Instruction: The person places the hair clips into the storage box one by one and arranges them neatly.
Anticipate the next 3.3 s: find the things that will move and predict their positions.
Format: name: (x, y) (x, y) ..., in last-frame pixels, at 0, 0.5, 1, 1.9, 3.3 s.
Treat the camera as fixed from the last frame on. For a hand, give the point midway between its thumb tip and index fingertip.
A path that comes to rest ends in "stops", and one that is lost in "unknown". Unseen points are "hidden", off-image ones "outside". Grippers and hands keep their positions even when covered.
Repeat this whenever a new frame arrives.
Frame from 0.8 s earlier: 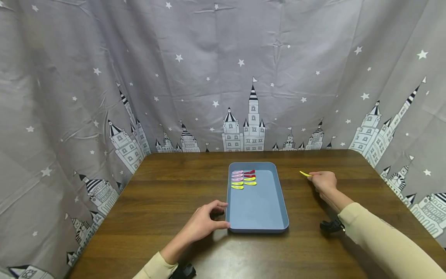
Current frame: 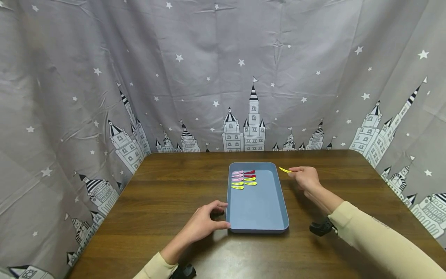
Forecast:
yellow hair clip: (285, 170) (273, 171) (262, 175) (251, 183) (251, 188)
right hand: (280, 172) (267, 172) (256, 176) (246, 185) (245, 187)

